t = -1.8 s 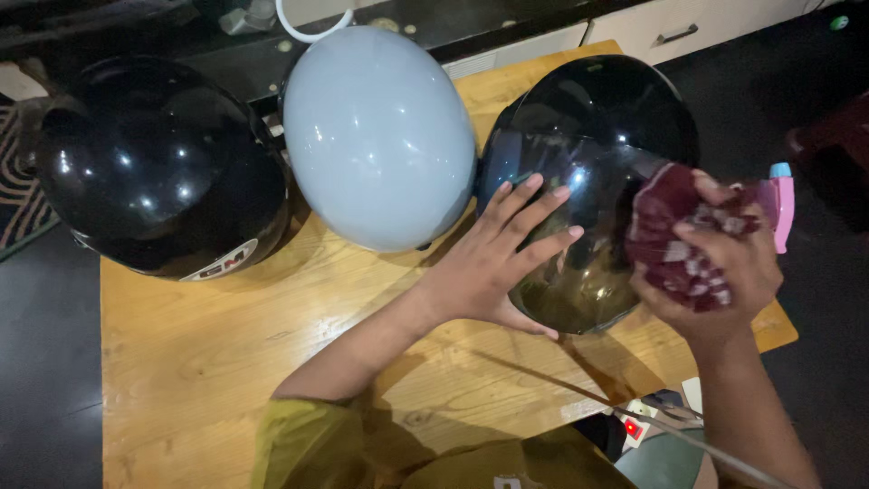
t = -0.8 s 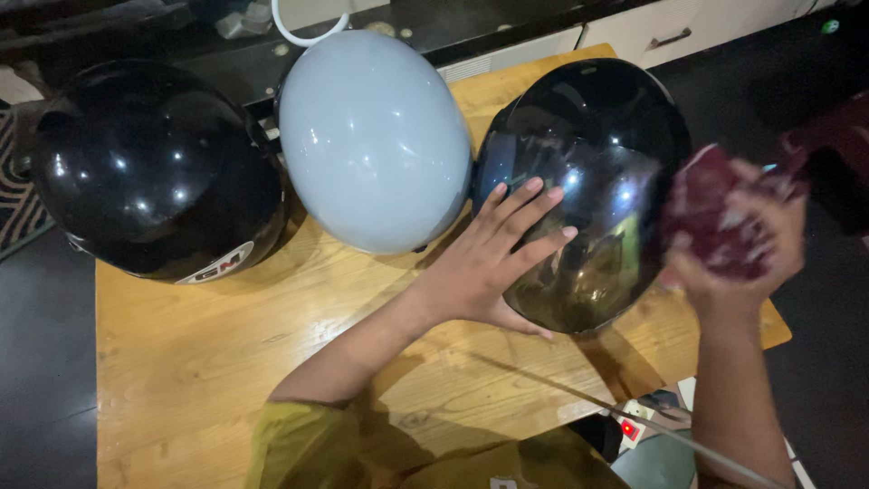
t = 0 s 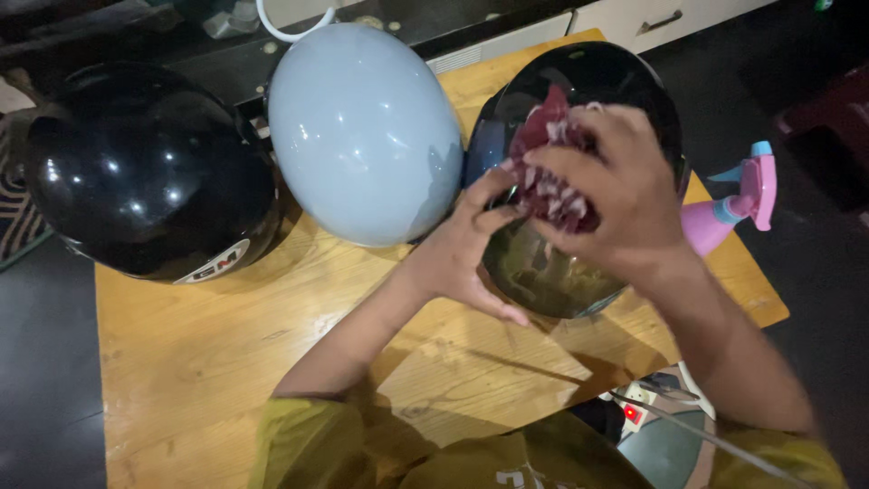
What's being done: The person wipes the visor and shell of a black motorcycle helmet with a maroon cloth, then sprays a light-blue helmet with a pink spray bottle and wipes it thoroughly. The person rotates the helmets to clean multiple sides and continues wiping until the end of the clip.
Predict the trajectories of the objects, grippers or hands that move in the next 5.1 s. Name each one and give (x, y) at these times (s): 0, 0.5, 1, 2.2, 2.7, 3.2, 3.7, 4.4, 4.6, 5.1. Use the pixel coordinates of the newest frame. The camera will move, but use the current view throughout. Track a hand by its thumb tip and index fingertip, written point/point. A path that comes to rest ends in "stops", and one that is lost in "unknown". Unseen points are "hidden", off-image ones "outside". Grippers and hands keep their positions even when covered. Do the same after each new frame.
black helmet with tinted visor: (574, 177) (575, 182) (575, 182) (581, 181) (590, 186) (588, 183) (585, 179) (590, 172) (590, 169) (584, 159)
maroon patterned cloth: (554, 166) (484, 136) (481, 139) (470, 157) (473, 171) (478, 197) (455, 248) (467, 271) stops
left hand: (525, 324)/(524, 206) (379, 224)/(377, 188) (451, 221)/(427, 158) (488, 181)/(461, 139) (486, 198)/(462, 153) (499, 217)/(472, 167) (464, 281)/(452, 240) (551, 196)/(549, 128) (542, 215)/(537, 150) (527, 232)/(465, 152)
right hand: (555, 217)/(560, 160) (487, 168)/(459, 117) (487, 188)/(481, 77) (594, 200)/(647, 180) (627, 191)/(671, 188) (622, 195)/(670, 191) (620, 201)/(670, 188) (588, 239)/(671, 146) (584, 250)/(663, 160) (585, 261)/(687, 183)

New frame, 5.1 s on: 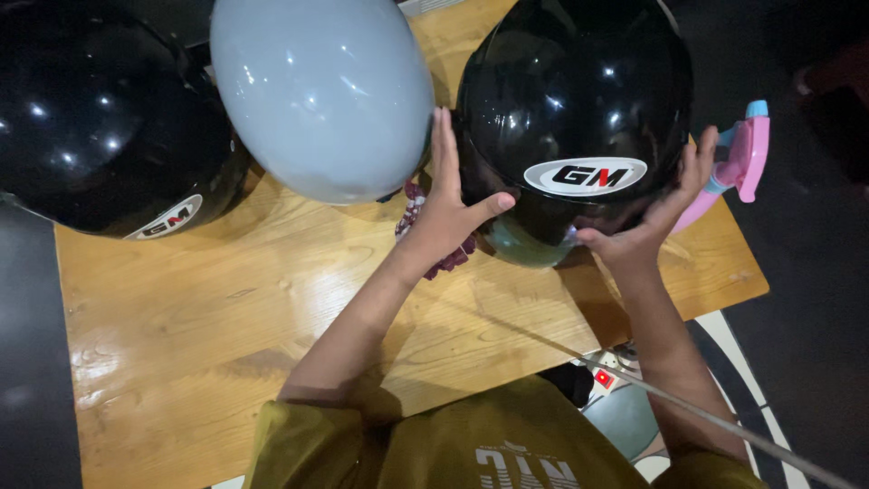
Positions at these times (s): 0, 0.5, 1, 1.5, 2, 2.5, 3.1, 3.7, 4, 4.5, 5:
black helmet with tinted visor: (574, 120) (578, 94) (607, 3) outside outside outside (493, 24) stops
light-blue helmet: (323, 87) (323, 87) (323, 87) (323, 87) (323, 87) (323, 87) (323, 87) (323, 87) (353, 81) (358, 78) (363, 93)
maroon patterned cloth: (437, 239) (437, 239) (437, 239) (437, 239) (437, 239) (437, 239) (419, 248) (375, 255) (377, 261) (282, 210) (297, 198)
left hand: (512, 201)/(446, 111) (527, 201)/(452, 107) (570, 116)/(479, 31) (583, 100)/(465, 51) (575, 111)/(476, 46) (547, 160)/(495, 79) (425, 283)/(425, 235) (384, 283)/(382, 245) (388, 295)/(367, 257) (279, 202)/(232, 173) (294, 195)/(243, 153)
right hand: (573, 233)/(688, 148) (589, 216)/(689, 136) (648, 86)/(709, 16) (659, 29)/outside (633, 12)/outside (545, 90)/(642, 4) (450, 169)/(482, 90) (402, 186)/(403, 108) (402, 172)/(416, 96) (416, 126)/(445, 36) (415, 165)/(451, 50)

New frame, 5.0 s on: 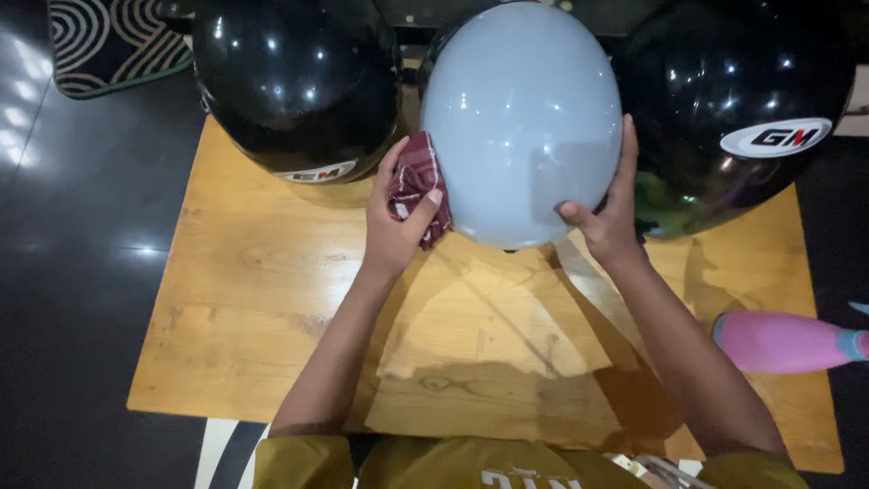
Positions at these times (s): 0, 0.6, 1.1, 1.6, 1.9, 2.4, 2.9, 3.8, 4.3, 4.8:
light-blue helmet: (521, 125) (531, 207) (537, 228) (535, 234) (538, 240) (543, 237) stops
maroon patterned cloth: (420, 190) (415, 285) (419, 228) (443, 233) (469, 242) (701, 331) (732, 318) (742, 375) (589, 322) (435, 285)
pink spray bottle: (801, 342) (801, 342) (801, 342) (801, 342) (801, 342) (801, 342) (801, 342) (684, 304) (689, 310) (713, 252)
left hand: (439, 192)/(413, 140) (436, 289)/(413, 220) (433, 239)/(444, 221) (465, 256)/(466, 183) (489, 258)/(499, 204) (677, 355)/(732, 288) (721, 333)/(741, 278) (704, 386)/(749, 337) (582, 315)/(588, 267) (464, 277)/(434, 233)
right hand: (556, 210)/(630, 122) (571, 321)/(644, 207) (609, 299)/(640, 194) (587, 302)/(623, 198) (587, 309)/(628, 208) (685, 336)/(768, 289) (723, 303)/(834, 266) (739, 278)/(749, 267) (712, 270)/(701, 262) (642, 196)/(636, 225)

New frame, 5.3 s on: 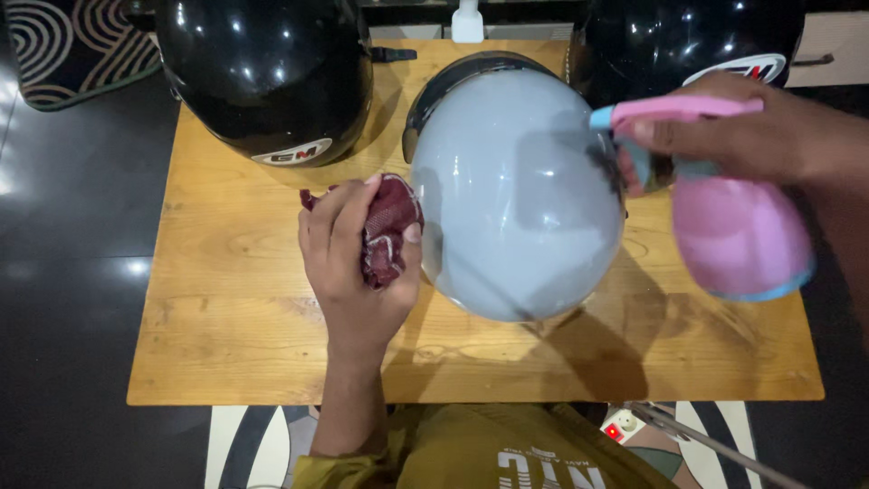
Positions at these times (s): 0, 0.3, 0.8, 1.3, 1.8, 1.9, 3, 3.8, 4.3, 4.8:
light-blue helmet: (517, 189) (517, 189) (517, 189) (517, 189) (517, 189) (517, 189) (517, 189) (522, 193) (525, 196) (533, 197)
maroon patterned cloth: (380, 227) (359, 229) (351, 230) (361, 204) (501, 191) (474, 137) (547, 178) (545, 206) (541, 190) (521, 194)
pink spray bottle: (722, 197) (674, 247) (668, 264) (720, 231) (674, 228) (677, 225) (761, 230) stops
left hand: (415, 226)/(376, 184) (393, 228)/(351, 187) (383, 228)/(342, 187) (407, 211)/(368, 160) (531, 215)/(546, 149) (534, 169)/(526, 91) (526, 243)/(567, 145) (515, 267)/(545, 237) (526, 265)/(515, 219) (525, 250)/(533, 137)
right hand: (621, 142)/(615, 169) (588, 211)/(582, 222) (603, 245)/(596, 259) (705, 186)/(691, 189) (692, 186)/(669, 183) (692, 184)/(675, 182) (670, 258)/(656, 152) (702, 217)/(577, 93) (708, 206)/(596, 81) (731, 216)/(608, 81)

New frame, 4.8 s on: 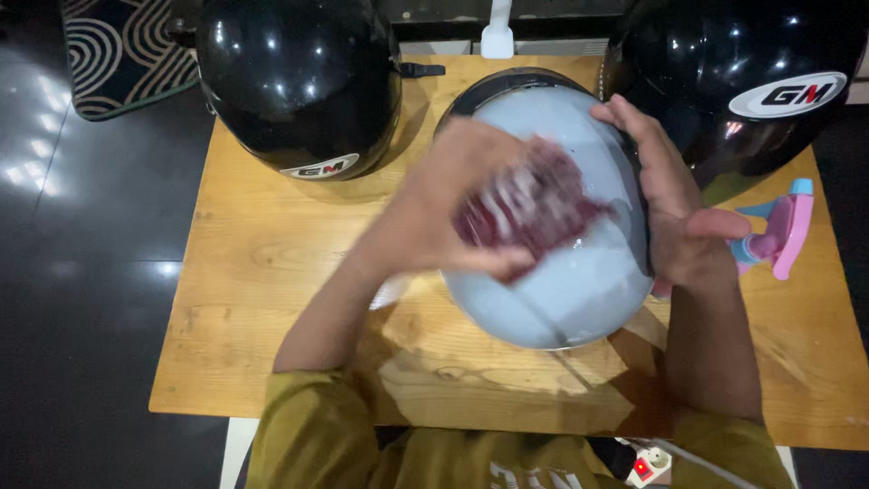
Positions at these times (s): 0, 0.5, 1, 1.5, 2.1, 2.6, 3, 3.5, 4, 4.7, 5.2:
light-blue helmet: (542, 211) (549, 214) (547, 218) (528, 212) (517, 190) (520, 192) (518, 202) (522, 192) (517, 200) stops
maroon patterned cloth: (525, 208) (487, 234) (479, 250) (475, 212) (433, 174) (477, 180) (481, 149) (430, 144) (474, 174) (513, 216) (508, 186)
left hand: (529, 263)/(537, 153) (478, 300)/(507, 247) (494, 298)/(493, 255) (495, 277)/(484, 213) (455, 211)/(436, 153) (489, 225)/(489, 167) (491, 176)/(486, 123) (445, 180)/(419, 107) (494, 206)/(492, 107) (502, 300)/(534, 209) (533, 255)/(529, 177)
right hand: (736, 232)/(615, 97) (728, 246)/(613, 111) (705, 250)/(594, 139) (646, 176)/(601, 157) (598, 254)/(566, 144) (555, 264)/(549, 146) (655, 220)/(555, 159) (677, 210)/(558, 153) (664, 210)/(557, 155) (652, 209)/(556, 158) (656, 208)/(558, 162)

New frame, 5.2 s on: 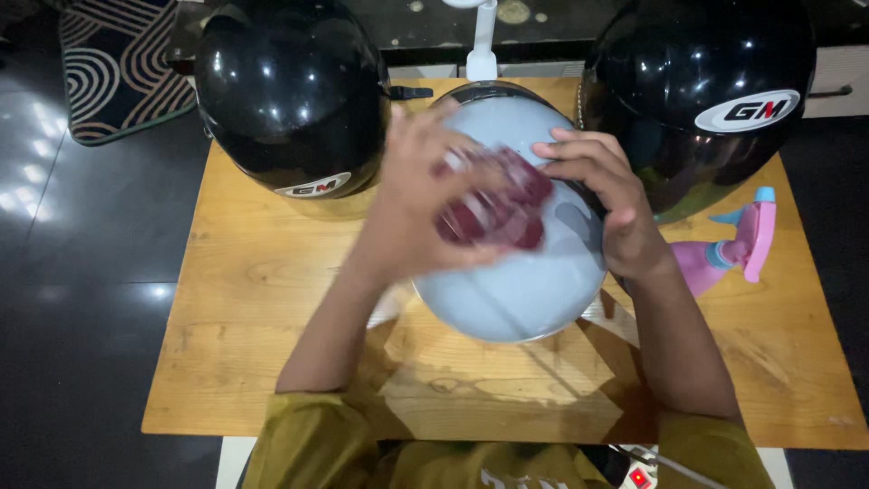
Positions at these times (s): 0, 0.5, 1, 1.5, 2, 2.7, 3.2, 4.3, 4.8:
maroon patterned cloth: (492, 198) (464, 175) (455, 150) (472, 167) (456, 151) (513, 214) (490, 199) (456, 140) (462, 141)
left hand: (518, 264)/(511, 189) (480, 233)/(479, 166) (487, 200)/(470, 137) (501, 213)/(483, 153) (473, 201)/(459, 114) (507, 266)/(535, 179) (495, 249)/(509, 160) (484, 191)/(462, 98) (480, 196)/(451, 104)
right hand: (630, 217)/(540, 174) (635, 220)/(540, 173) (639, 217)/(542, 172) (634, 216)/(543, 166) (625, 214)/(551, 159) stops

